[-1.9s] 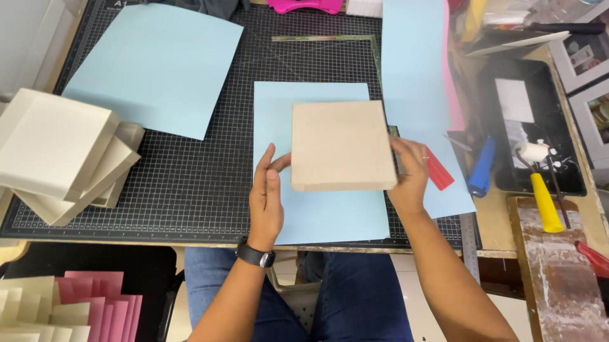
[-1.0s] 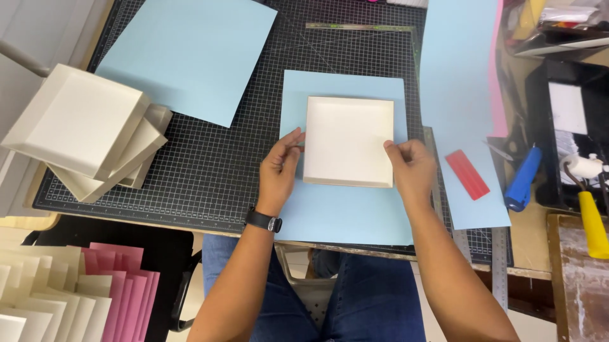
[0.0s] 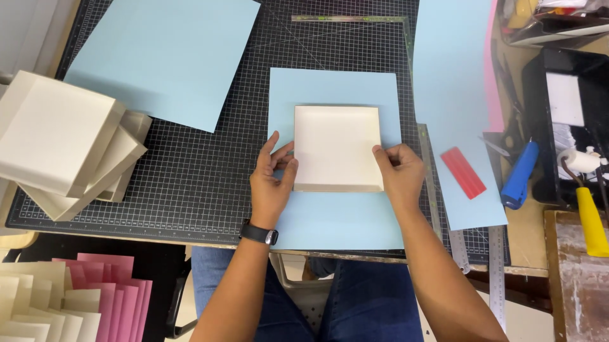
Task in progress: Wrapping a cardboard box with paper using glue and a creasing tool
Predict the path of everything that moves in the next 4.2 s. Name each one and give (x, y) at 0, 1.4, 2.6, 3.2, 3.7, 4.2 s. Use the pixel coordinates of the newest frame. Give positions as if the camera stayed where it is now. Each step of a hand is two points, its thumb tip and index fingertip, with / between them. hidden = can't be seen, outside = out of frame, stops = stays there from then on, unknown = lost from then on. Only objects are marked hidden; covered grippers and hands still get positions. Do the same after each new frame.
shallow white cardboard box: (338, 148) (337, 149) (338, 150) (337, 159) (334, 216) (329, 216)
light blue paper sheet: (335, 158) (335, 158) (338, 159) (336, 167) (335, 221) (335, 223)
left hand: (293, 163)/(276, 135) (297, 164)/(293, 154) (310, 179)/(288, 140) (275, 181)/(265, 165) (269, 268)/(274, 272) (221, 234)/(283, 219)
right hand: (378, 151)/(381, 158) (372, 155)/(376, 153) (397, 152)/(403, 149) (328, 196)/(323, 162) (323, 255)/(315, 216) (291, 235)/(287, 223)

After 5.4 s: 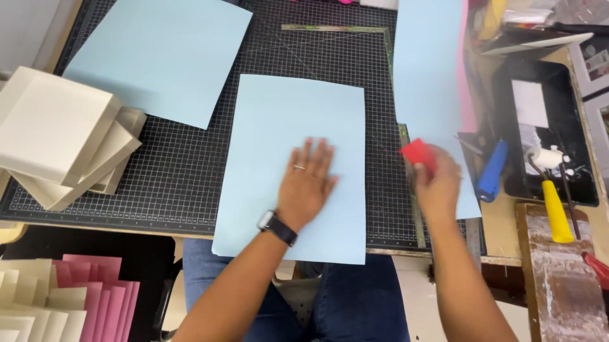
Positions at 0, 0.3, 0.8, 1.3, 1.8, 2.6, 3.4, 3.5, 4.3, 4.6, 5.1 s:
red plastic creasing tool: (420, 156) (327, 169) (322, 120) (303, 115) (262, 146) (244, 187) (248, 181) (259, 117) (273, 153) (271, 194) (302, 147)
left hand: (336, 178)/(332, 149) (300, 161)/(287, 132) (308, 142)/(299, 116) (297, 160)/(279, 131) (254, 162)/(248, 140) (240, 168)/(237, 145) stops
right hand: (418, 160)/(427, 149) (337, 177)/(333, 170) (330, 129)/(331, 117) (313, 127)/(315, 108) (277, 154)/(269, 139) (265, 192)/(253, 185) (268, 176)/(254, 169) (276, 124)/(267, 113) (289, 162)/(279, 152) (294, 199)/(278, 192) (317, 157)/(306, 148)

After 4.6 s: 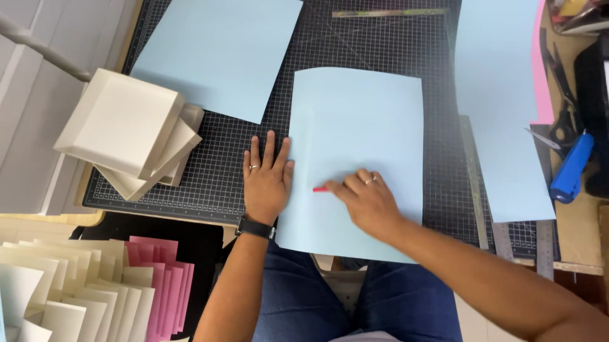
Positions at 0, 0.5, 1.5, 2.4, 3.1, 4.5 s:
red plastic creasing tool: (324, 189) (353, 141) (389, 116) (380, 154) (392, 135) (299, 140)
left hand: (290, 162)/(287, 139) (289, 164)/(287, 140) (353, 176)/(349, 147) (427, 222)/(422, 196) (435, 233)/(427, 199) (301, 183)/(289, 158)
right hand: (345, 194)/(329, 186) (368, 150)/(356, 142) (399, 123)/(391, 112) (392, 161)/(386, 154) (402, 143)/(396, 133) (310, 138)/(303, 136)

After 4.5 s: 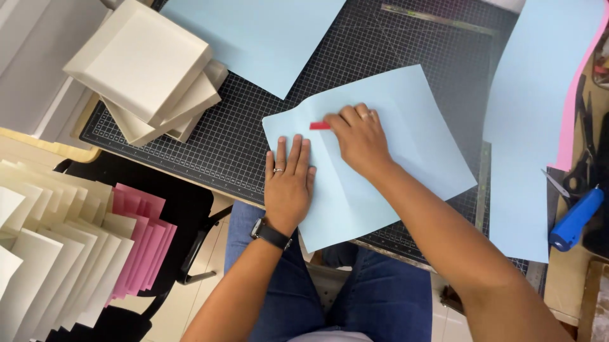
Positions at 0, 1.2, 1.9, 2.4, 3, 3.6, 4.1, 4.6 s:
red plastic creasing tool: (322, 125) (349, 207) (319, 130) (312, 116) (344, 144) (376, 178) (384, 170) (409, 173)
left hand: (313, 169)/(307, 141) (313, 167)/(306, 140) (312, 167)/(305, 139) (312, 167)/(306, 140) (313, 168)/(306, 140) (312, 167)/(306, 140) (311, 168)/(304, 140) (351, 157)/(344, 126)
right hand: (333, 126)/(327, 122) (365, 202)/(355, 201) (331, 130)/(324, 127) (323, 114)/(317, 111) (357, 144)/(353, 143) (389, 177)/(382, 176) (397, 170)/(391, 168) (416, 180)/(416, 172)

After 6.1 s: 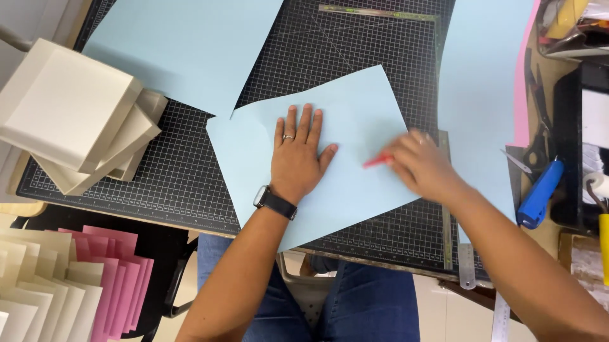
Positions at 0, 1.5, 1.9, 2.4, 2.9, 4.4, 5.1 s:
red plastic creasing tool: (379, 161) (336, 99) (335, 96) (281, 109) (261, 117) (287, 132) (281, 132)
left hand: (336, 146)/(318, 112) (345, 180)/(335, 144) (307, 152)/(281, 118) (290, 169)/(267, 135) (273, 174)/(258, 146) stops
right hand: (389, 161)/(382, 157) (344, 107)/(345, 95) (343, 111)/(347, 82) (294, 121)/(291, 95) (275, 131)/(269, 107) (300, 132)/(291, 127) (292, 134)/(287, 131)

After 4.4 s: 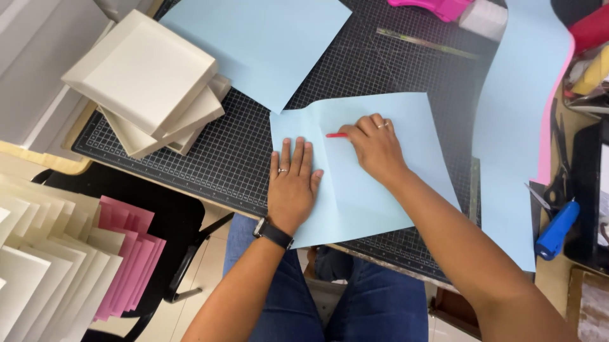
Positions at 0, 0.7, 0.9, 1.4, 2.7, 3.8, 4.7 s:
red plastic creasing tool: (338, 135) (333, 134) (334, 147) (338, 180) (341, 198) (325, 129) (368, 186)
right hand: (350, 137)/(343, 131) (343, 137)/(338, 133) (345, 149)/(340, 145) (351, 182)/(344, 180) (357, 195)/(347, 192) (337, 133)/(329, 128) (381, 186)/(370, 185)

